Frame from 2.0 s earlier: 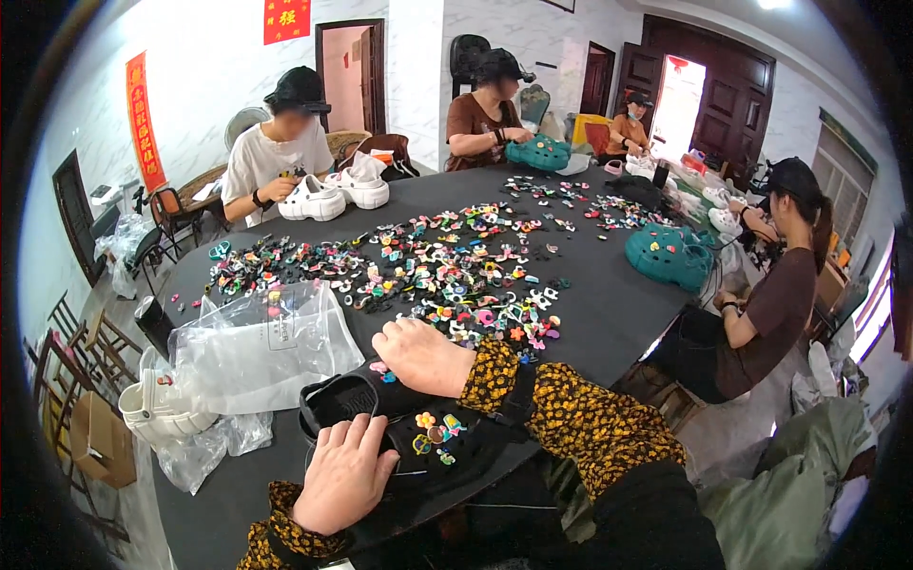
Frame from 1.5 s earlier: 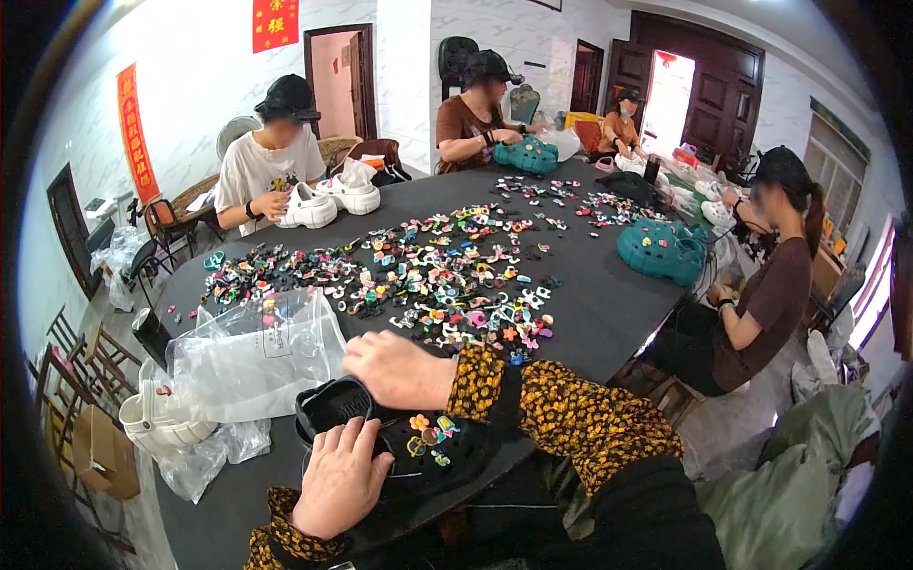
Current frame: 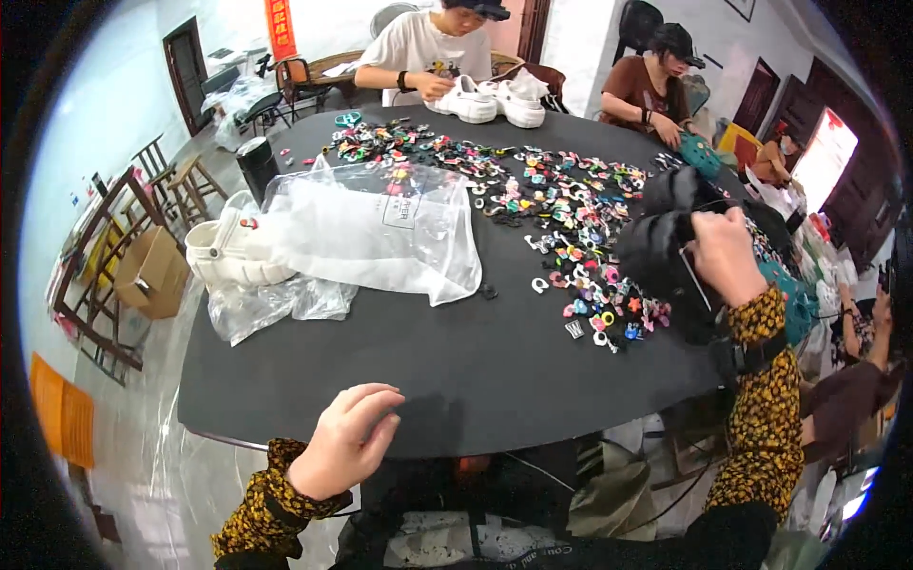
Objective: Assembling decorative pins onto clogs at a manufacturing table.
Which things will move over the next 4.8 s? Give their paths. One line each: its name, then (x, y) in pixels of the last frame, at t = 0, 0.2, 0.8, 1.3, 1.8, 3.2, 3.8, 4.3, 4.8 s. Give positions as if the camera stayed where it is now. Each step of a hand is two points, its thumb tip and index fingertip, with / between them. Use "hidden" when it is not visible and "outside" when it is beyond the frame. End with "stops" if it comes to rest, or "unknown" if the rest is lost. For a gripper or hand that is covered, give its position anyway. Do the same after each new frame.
pair of black clogs with charms: (673, 242) (717, 223) (698, 262) stops
clear plastic slipper bag: hidden hidden hidden hidden hidden (540, 504) (524, 507) (506, 492) (540, 505)
left hand: (385, 416)/(392, 397) (408, 410)/(416, 388) (493, 437)/(506, 426) (531, 428)/(550, 409) (565, 433)/(567, 410) (562, 432)/(551, 402) (508, 419)/(505, 386) (546, 428)/(540, 401) (526, 428)/(525, 399)
right hand: (694, 241)/(701, 233) (728, 223)/(734, 210) (717, 343)/(715, 336) (633, 475)/(633, 470) (542, 501)/(544, 499) (531, 514)/(536, 515) (516, 520)/(518, 523) (500, 502)/(497, 505) (535, 522)/(538, 522)

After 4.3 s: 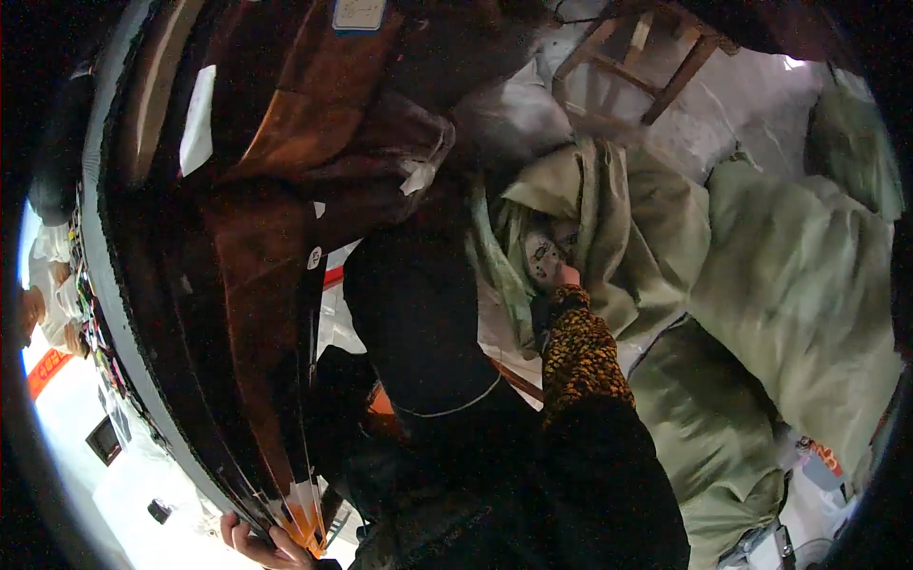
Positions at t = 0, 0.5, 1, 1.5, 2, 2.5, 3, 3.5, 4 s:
green woven sack: (599, 242) (599, 242) (599, 242) (599, 242) (599, 242) (599, 242) (668, 299) (664, 303) (677, 307)
clear plastic slipper bag: (545, 256) (582, 247) (607, 252) (653, 251) (565, 161) (583, 229) (588, 250) (574, 284) (574, 247)
white clog with yellow charm: hidden hidden hidden hidden hidden hidden hidden (542, 312) (546, 269)
white clog with pink charm: hidden hidden hidden hidden hidden hidden hidden (595, 263) (619, 221)
left hand: (269, 527)/(243, 518) (272, 524)/(245, 514) (271, 514)/(243, 507) (281, 502)/(249, 500) (289, 519)/(255, 516) (497, 488)/(493, 466) (546, 346)/(571, 319) (523, 363)/(536, 342) (544, 386)/(554, 358)
right hand: (550, 273)/(552, 276) (596, 271)/(600, 266) (630, 268)/(626, 271) (684, 302)/(678, 299) (613, 233)/(602, 235) (608, 305)/(597, 298) (595, 325)/(586, 320) (619, 308)/(608, 309) (635, 273)/(625, 266)

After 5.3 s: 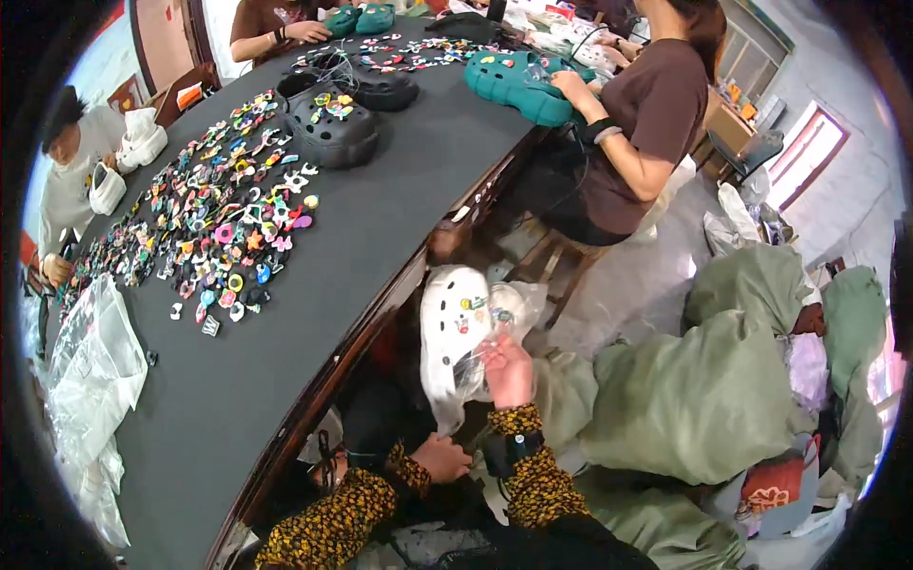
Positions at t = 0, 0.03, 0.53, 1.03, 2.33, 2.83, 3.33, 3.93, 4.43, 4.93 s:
green woven sack: (549, 406) (553, 408) (523, 457) (382, 506) stops
clear plastic slipper bag: (478, 335) (482, 334) (538, 325) (394, 215) (124, 436) (128, 427) (128, 423) (130, 423) (132, 428) (135, 421)
white clog with yellow charm: (454, 339) (458, 337) (517, 331) (368, 224) (128, 476) (132, 472) stops
white clog with pink charm: (504, 313) (509, 312) (566, 292) (422, 99) (103, 402) (108, 392) stops
left hand: (462, 474)/(461, 465) (463, 471)/(463, 463) (468, 462)/(472, 441) (336, 525)/(300, 465) (223, 519)/(193, 512) (233, 508)/(204, 502) (228, 509)/(216, 511) (240, 521)/(230, 529) (240, 516)/(226, 520) (236, 503)/(214, 500)
right hand: (506, 339)/(500, 339) (510, 338)/(504, 337) (605, 322)/(596, 324) (566, 177)/(535, 176) (176, 410)/(156, 404) (187, 421)/(166, 419) (189, 426)/(170, 418) (175, 313)/(163, 312) (184, 301)/(166, 302) (208, 422)/(196, 417)

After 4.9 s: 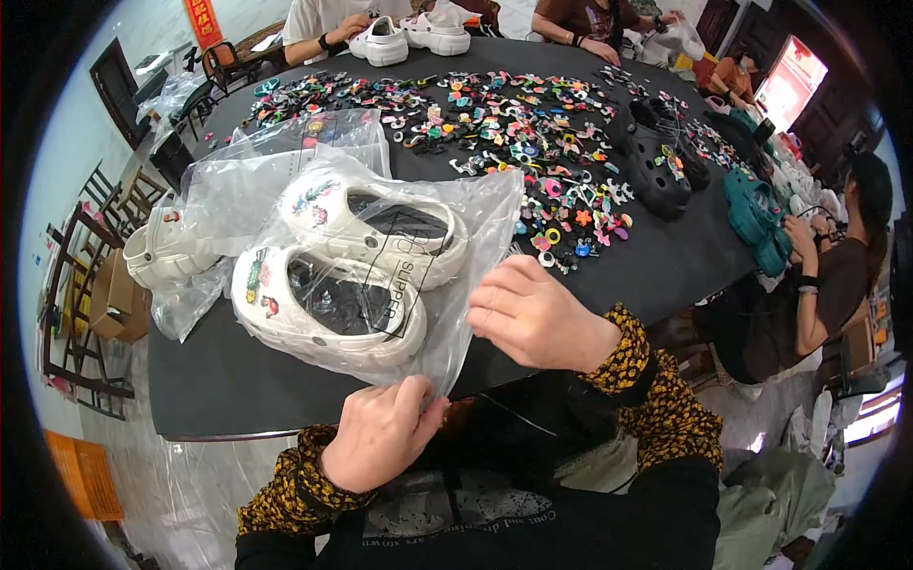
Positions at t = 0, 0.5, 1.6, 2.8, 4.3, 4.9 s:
clear plastic slipper bag: (382, 271) (380, 280) (361, 278) (372, 252) (369, 277) (377, 278)
white clog with pink charm: (374, 225) (367, 219) (337, 224) (370, 221) stops
left hand: (441, 406)/(424, 393) (443, 409)/(429, 386) (275, 331)/(262, 317) (452, 372)/(431, 352) (245, 263)/(240, 255) (247, 263)/(246, 256)
right hand: (487, 329)/(485, 319) (479, 330)/(452, 279) (426, 292)/(406, 244) (504, 197)/(510, 225) (472, 370)/(475, 364) (503, 293)/(479, 254)

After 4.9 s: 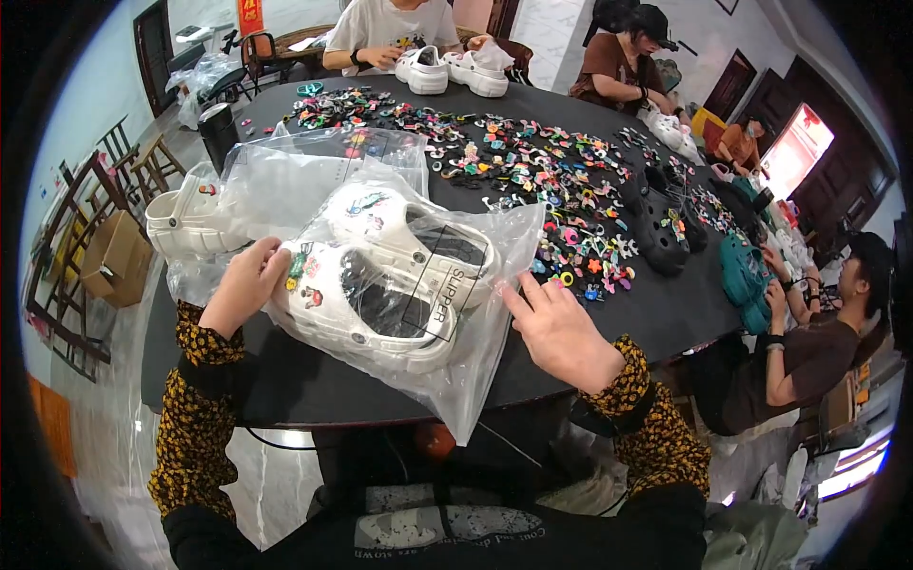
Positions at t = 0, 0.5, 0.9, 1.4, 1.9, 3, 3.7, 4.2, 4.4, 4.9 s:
clear plastic slipper bag: (411, 292) (405, 289) (391, 285) (401, 284) (473, 306) (435, 272) (446, 253) (406, 253) (404, 251) (381, 244)
white clog with yellow charm: (364, 306) (360, 312) (365, 312) (378, 325) (421, 387) (511, 313) (514, 305) (514, 341) (516, 343) (516, 358)
white clog with pink charm: (411, 239) (401, 242) (398, 238) (414, 238) (455, 274) (565, 243) (564, 249) (557, 273) (562, 269) (570, 281)
left hand: (282, 253)/(278, 247) (288, 253)/(280, 256) (288, 256)/(278, 262) (276, 261)/(279, 254) (340, 195)/(342, 218) (293, 194)/(298, 212) (319, 225)/(318, 248) (286, 210)/(280, 234) (287, 201)/(282, 224) (281, 196)/(282, 214)
right hand: (523, 322)/(508, 285) (435, 311)/(440, 255) (409, 295)/(412, 258) (435, 296)/(439, 276) (494, 348)/(485, 331) (574, 303)/(578, 283) (578, 300)/(580, 281) (576, 326)/(577, 307) (580, 334)/(581, 312) (595, 357)/(595, 333)

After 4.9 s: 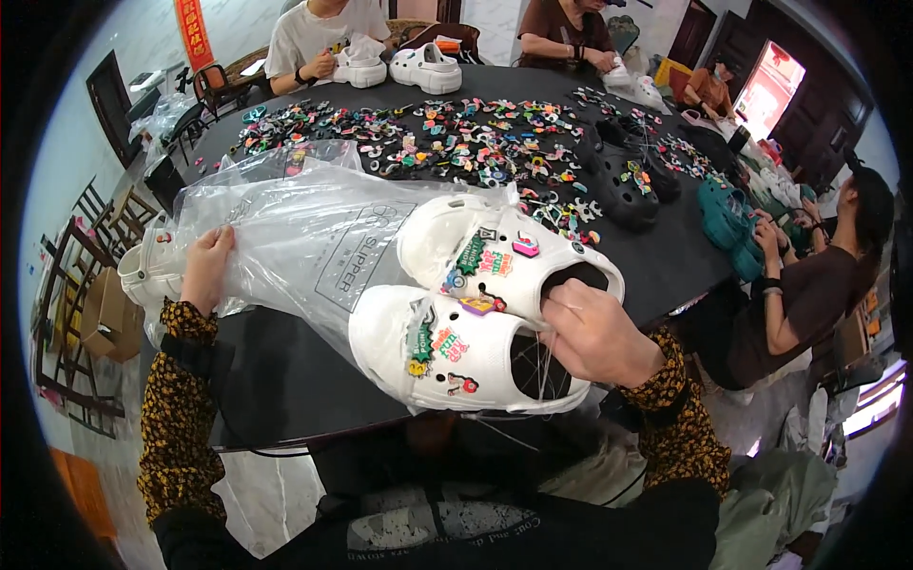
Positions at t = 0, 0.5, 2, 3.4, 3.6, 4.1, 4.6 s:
clear plastic slipper bag: (321, 256) (324, 257) (284, 191) stops
white clog with yellow charm: (459, 351) (523, 317) (416, 276) (336, 272) (331, 283) (326, 277) (326, 277)
white clog with pink charm: (506, 259) (574, 245) (480, 228) (435, 271) (412, 325) stops
left hand: (229, 228)/(234, 245) (216, 245)/(215, 247) (277, 268)/(272, 250) (282, 290)/(306, 220) (274, 261)/(304, 218) (348, 357)/(361, 321) (409, 349)/(394, 337)
right hand: (549, 338)/(542, 312) (606, 311)/(609, 292) (489, 263)/(480, 250) (483, 366)/(483, 279) (453, 415)/(430, 349) (502, 308)/(485, 300) (486, 265)/(473, 246)

